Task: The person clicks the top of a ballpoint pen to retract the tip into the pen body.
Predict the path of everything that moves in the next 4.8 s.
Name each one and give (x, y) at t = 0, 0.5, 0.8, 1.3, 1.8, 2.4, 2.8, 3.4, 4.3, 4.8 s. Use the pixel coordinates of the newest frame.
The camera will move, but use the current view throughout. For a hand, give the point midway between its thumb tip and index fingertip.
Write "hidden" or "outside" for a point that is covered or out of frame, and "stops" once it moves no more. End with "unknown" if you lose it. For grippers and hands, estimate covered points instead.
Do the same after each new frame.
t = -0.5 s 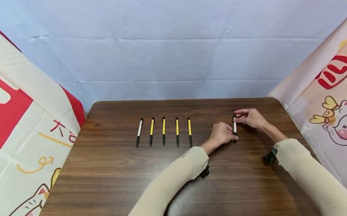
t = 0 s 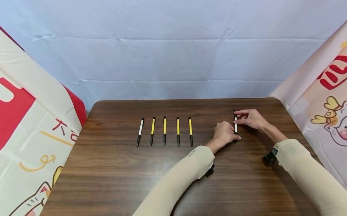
white and black ballpoint pen: (236, 130) (236, 130) (236, 130) (236, 130) (236, 129) (236, 128) (236, 127) (236, 128) (231, 126) (224, 126)
left hand: (241, 135) (242, 136) (242, 136) (242, 136) (242, 135) (243, 133) (243, 132) (243, 133) (238, 132) (231, 130)
right hand: (238, 118) (237, 118) (237, 118) (238, 117) (236, 116) (236, 115) (237, 114) (236, 114) (232, 113) (226, 112)

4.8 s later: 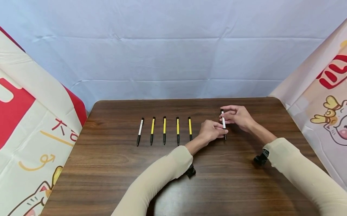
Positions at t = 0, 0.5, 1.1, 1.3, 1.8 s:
white and black ballpoint pen: (224, 126) (214, 127) (207, 129) (205, 129) (204, 130)
left hand: (231, 130) (221, 132) (213, 135) (211, 135) (209, 136)
right hand: (225, 112) (216, 113) (209, 116) (208, 117) (207, 118)

